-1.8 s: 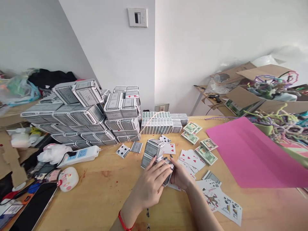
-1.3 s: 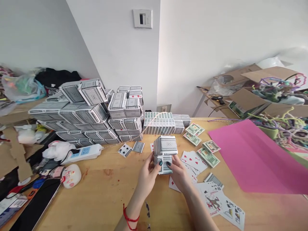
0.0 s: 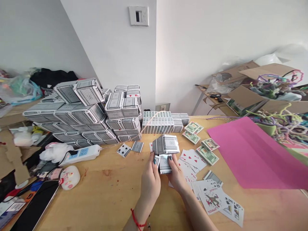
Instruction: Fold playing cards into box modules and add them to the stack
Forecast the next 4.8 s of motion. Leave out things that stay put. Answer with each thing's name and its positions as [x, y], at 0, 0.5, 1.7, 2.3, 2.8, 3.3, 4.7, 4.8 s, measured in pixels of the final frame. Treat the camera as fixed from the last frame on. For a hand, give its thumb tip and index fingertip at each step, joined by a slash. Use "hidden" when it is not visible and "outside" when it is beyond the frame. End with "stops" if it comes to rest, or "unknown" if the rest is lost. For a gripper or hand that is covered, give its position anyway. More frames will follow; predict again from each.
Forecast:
left hand: [153, 164]/[153, 152] [155, 164]/[155, 152] [162, 163]/[161, 155] [163, 172]/[164, 156] [161, 174]/[163, 161] [160, 175]/[162, 160] [165, 173]/[162, 157] [165, 174]/[161, 157]
right hand: [171, 159]/[170, 148] [171, 159]/[169, 149] [172, 160]/[175, 150] [175, 156]/[172, 146] [171, 157]/[166, 151] [170, 156]/[165, 154] stops

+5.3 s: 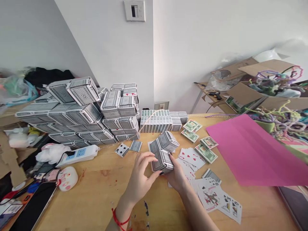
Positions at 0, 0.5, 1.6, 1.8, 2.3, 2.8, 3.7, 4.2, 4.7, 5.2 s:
grey patterned playing-card box module: [163, 152] [162, 153] [158, 155] [159, 155] [160, 155] [159, 156] stops
left hand: [157, 170]/[158, 162] [151, 171]/[162, 160] [152, 167]/[154, 152] [155, 165]/[157, 151] [156, 166]/[159, 151] [155, 168]/[156, 153] [150, 169]/[156, 158] [151, 164]/[153, 150] [150, 158]/[151, 150] [150, 152]/[151, 149]

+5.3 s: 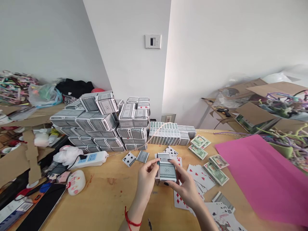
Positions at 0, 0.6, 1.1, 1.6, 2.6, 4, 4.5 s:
left hand: [159, 163]/[159, 160] [158, 164]/[160, 159] [156, 174]/[156, 161] [158, 172]/[158, 159] [163, 178]/[160, 161] [156, 170]/[157, 161] [156, 171]/[159, 166]
right hand: [168, 181]/[170, 163] [168, 181]/[171, 162] [168, 182]/[171, 161] [168, 181]/[171, 161] [174, 177]/[174, 162] [175, 179]/[170, 170] [177, 178]/[171, 172]

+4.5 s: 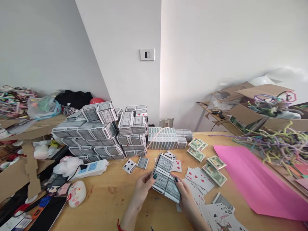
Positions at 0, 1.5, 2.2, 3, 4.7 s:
grey patterned playing-card box module: [165, 178] [162, 171] [162, 176] [165, 183] [161, 172]
left hand: [157, 176]/[159, 171] [165, 189]/[143, 163] [150, 170]/[146, 160] [157, 180]/[158, 171] [151, 172]/[147, 160]
right hand: [177, 181]/[171, 176] [175, 174]/[176, 160] [174, 176]/[176, 161] [174, 176]/[171, 167] [171, 177]/[173, 160]

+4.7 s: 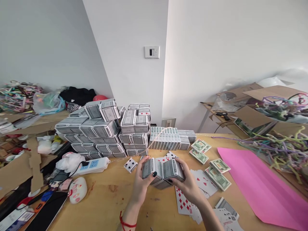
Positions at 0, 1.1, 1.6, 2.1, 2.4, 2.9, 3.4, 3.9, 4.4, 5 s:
grey patterned playing-card box module: [162, 173] [158, 168] [158, 172] [158, 175] [166, 183] [165, 187] [161, 172] [165, 182] [166, 180] [159, 179]
left hand: [153, 172]/[148, 160] [147, 169]/[141, 162] [150, 182]/[148, 182] [146, 184]/[151, 185] [150, 187]/[149, 172] [154, 171]/[153, 170] [156, 176]/[154, 167] [157, 175]/[157, 179] [151, 172]/[152, 169] [142, 166]/[144, 161]

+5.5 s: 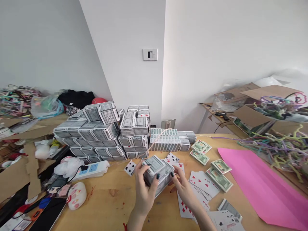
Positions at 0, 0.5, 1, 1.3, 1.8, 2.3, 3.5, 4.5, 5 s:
grey patterned playing-card box module: [158, 175] [165, 177] [166, 192] [166, 194] [169, 195] [165, 193] [161, 180] [184, 157] [191, 150]
green banknote-patterned card module: [200, 151] [200, 151] [200, 151] [200, 151] [200, 151] hidden [191, 184] [188, 179] [188, 179]
left hand: [155, 175]/[150, 167] [158, 186]/[162, 183] [155, 174]/[158, 167] [159, 175]/[162, 170] [157, 181]/[159, 172] [153, 185]/[155, 176] [144, 171]/[148, 166] unknown
right hand: [174, 174]/[171, 165] [177, 179]/[177, 164] [174, 177]/[170, 169] [173, 178]/[172, 182] [183, 163]/[179, 161] unknown

